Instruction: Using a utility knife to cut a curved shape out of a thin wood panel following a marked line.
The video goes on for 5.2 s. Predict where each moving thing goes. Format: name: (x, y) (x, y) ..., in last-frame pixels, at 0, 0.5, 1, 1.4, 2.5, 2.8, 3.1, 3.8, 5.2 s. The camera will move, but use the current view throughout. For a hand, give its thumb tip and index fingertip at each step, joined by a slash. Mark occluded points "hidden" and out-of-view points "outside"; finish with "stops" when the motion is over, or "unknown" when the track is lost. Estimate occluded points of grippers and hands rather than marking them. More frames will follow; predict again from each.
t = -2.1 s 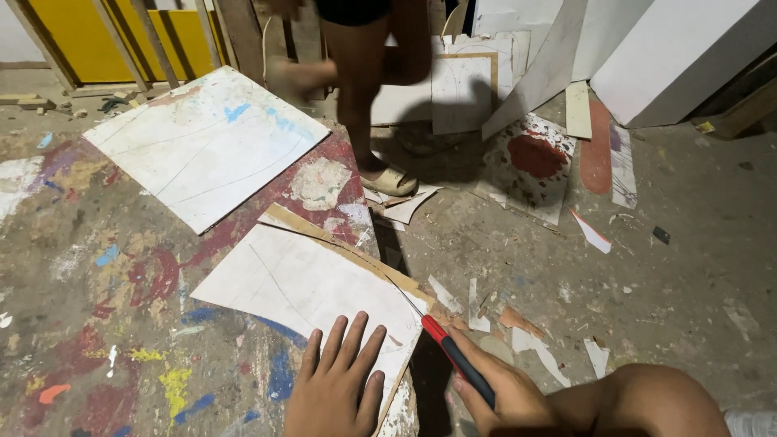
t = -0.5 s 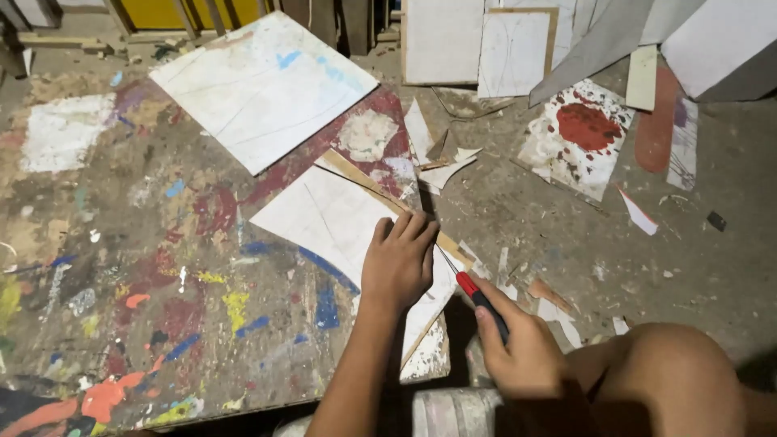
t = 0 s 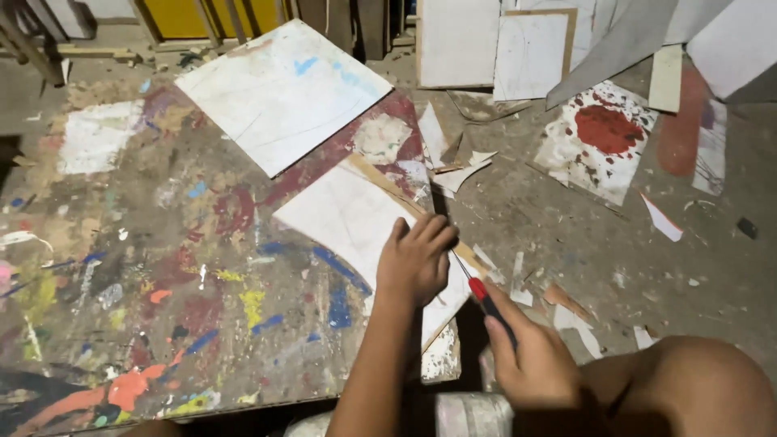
knife with red and black handle: (481, 293) (472, 287) (488, 299) (472, 279) (488, 302) (493, 309) (500, 308) (506, 321) (506, 327)
white wood panel with curved edge: (381, 228) (378, 234) (381, 233) (379, 231) (390, 231) (381, 246) stops
left hand: (445, 253)/(453, 229) (443, 251)/(451, 226) (445, 250)/(453, 231) (446, 252)/(454, 235) (446, 243)/(455, 210) (427, 239)/(418, 203) (441, 247)/(441, 213) (441, 246)/(441, 212) (447, 248)/(447, 215)
right hand: (491, 320)/(482, 275) (477, 321)/(471, 277) (505, 335)/(494, 287) (481, 303)/(475, 266) unknown

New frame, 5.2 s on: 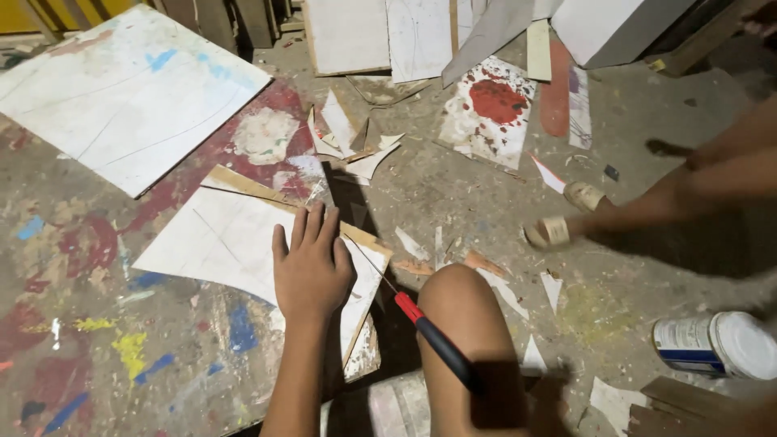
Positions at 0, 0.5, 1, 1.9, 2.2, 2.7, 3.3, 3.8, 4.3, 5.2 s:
knife with red and black handle: (410, 308) (410, 308) (410, 308) (406, 311) (398, 309) (394, 306) (399, 302) (376, 282) (385, 287) (363, 258)
left hand: (340, 242)/(338, 208) (336, 240)/(335, 209) (337, 242)/(335, 209) (337, 243)/(335, 210) (338, 242)/(332, 207) (334, 239)/(329, 208) (334, 238)/(327, 207) (337, 243)/(331, 211) (335, 240)/(331, 210) (336, 257)/(330, 218)

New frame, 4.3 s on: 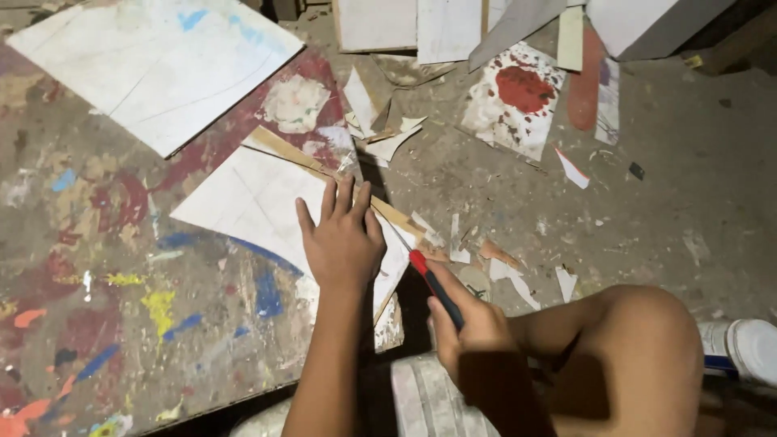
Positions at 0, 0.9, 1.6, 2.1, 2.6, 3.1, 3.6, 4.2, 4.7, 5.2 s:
knife with red and black handle: (420, 263) (401, 232) (396, 228) (397, 230) (394, 229) (424, 248) (467, 285) (461, 296) (461, 288) (439, 274)
left hand: (371, 213)/(368, 183) (372, 230)/(368, 190) (373, 227)/(373, 191) (374, 227)/(375, 189) (374, 227)/(375, 191) (373, 229)/(374, 191) (374, 226)/(373, 189) (372, 228)/(373, 193) (377, 226)/(377, 191) (378, 229)/(379, 196)
right hand: (438, 307)/(427, 262) (415, 266)/(405, 232) (406, 265)/(397, 224) (405, 273)/(397, 224) (403, 274)/(395, 225) (443, 288)/(433, 248) (503, 324)/(483, 284) (491, 344)/(469, 300) (487, 345)/(471, 294) (462, 308)/(451, 265)

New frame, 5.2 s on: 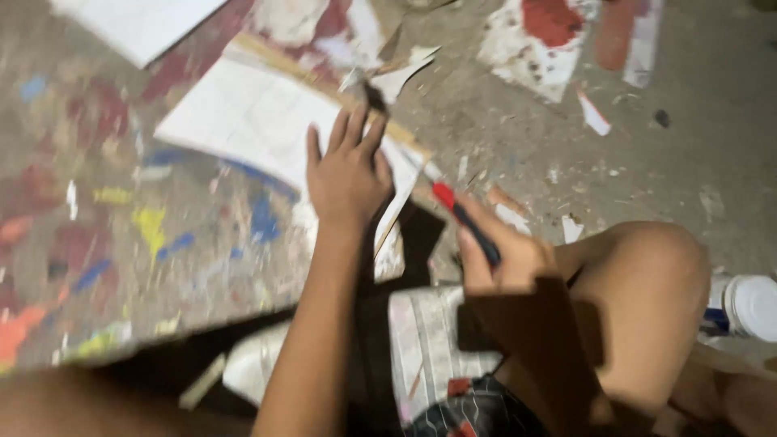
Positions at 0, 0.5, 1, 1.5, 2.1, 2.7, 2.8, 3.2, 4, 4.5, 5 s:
knife with red and black handle: (446, 197) (454, 193) (480, 239) (484, 250) (476, 247) (501, 264) (488, 245) (451, 209) (476, 238) (450, 208) (454, 205)
white wood panel with curved edge: (293, 134) (297, 120) (300, 125) (301, 128) (304, 132) (301, 128) (308, 124) (307, 123) (308, 130) stops
right hand: (468, 230)/(459, 185) (479, 245)/(468, 200) (505, 288)/(494, 238) (506, 287)/(499, 244) (498, 290)/(485, 246) (524, 305)/(511, 258) (511, 292)/(500, 247) (473, 258)/(465, 211) (493, 276)/(480, 228) (473, 256)/(466, 209) (475, 256)/(464, 210)

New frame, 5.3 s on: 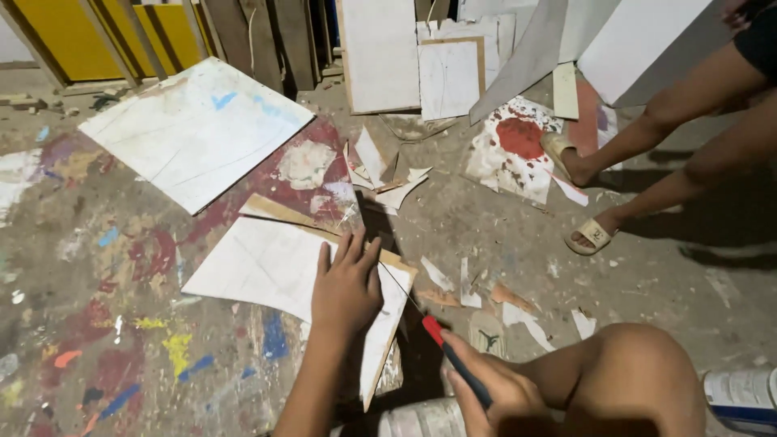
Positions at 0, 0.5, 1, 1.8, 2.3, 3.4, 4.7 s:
knife with red and black handle: (435, 330) (443, 323) (426, 321) (427, 323) (462, 353) (455, 338) (434, 315)
left hand: (374, 267)/(378, 236) (372, 266)/(378, 239) (364, 263)/(370, 238) (368, 264)/(373, 240) (370, 265)/(374, 241) (365, 265)/(371, 240) (366, 327)/(367, 288)
right hand: (454, 366)/(443, 329) (469, 372)/(454, 331) (449, 363)/(439, 323) (450, 366)/(439, 325) (488, 401)/(471, 362) (446, 357)/(431, 315) (454, 346)/(433, 304)

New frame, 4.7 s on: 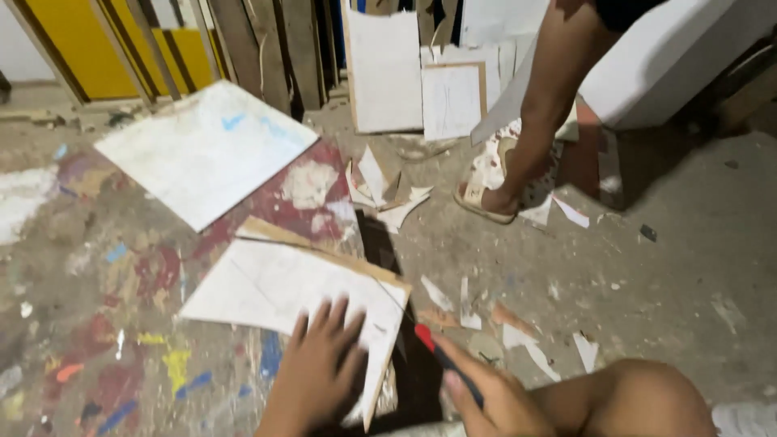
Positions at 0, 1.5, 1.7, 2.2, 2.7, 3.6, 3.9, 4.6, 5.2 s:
knife with red and black handle: (426, 337) (421, 339) (416, 336) (400, 311) (417, 320) (410, 323) (409, 322) (420, 332) (415, 327)
left hand: (361, 348)/(363, 310) (359, 284)/(369, 259) (361, 280)/(366, 264) (363, 284)/(367, 265) (358, 280)/(356, 242) (368, 288)/(366, 254) (369, 286)/(371, 254) (364, 283)/(359, 249) (365, 282)/(362, 250)
right hand: (444, 369)/(426, 326) (442, 380)/(428, 341) (441, 378)/(427, 334) (419, 352)/(406, 307) (440, 352)/(427, 314) (431, 363)/(416, 322) (427, 367)/(412, 325) (445, 373)/(429, 334) (440, 370)/(426, 327)

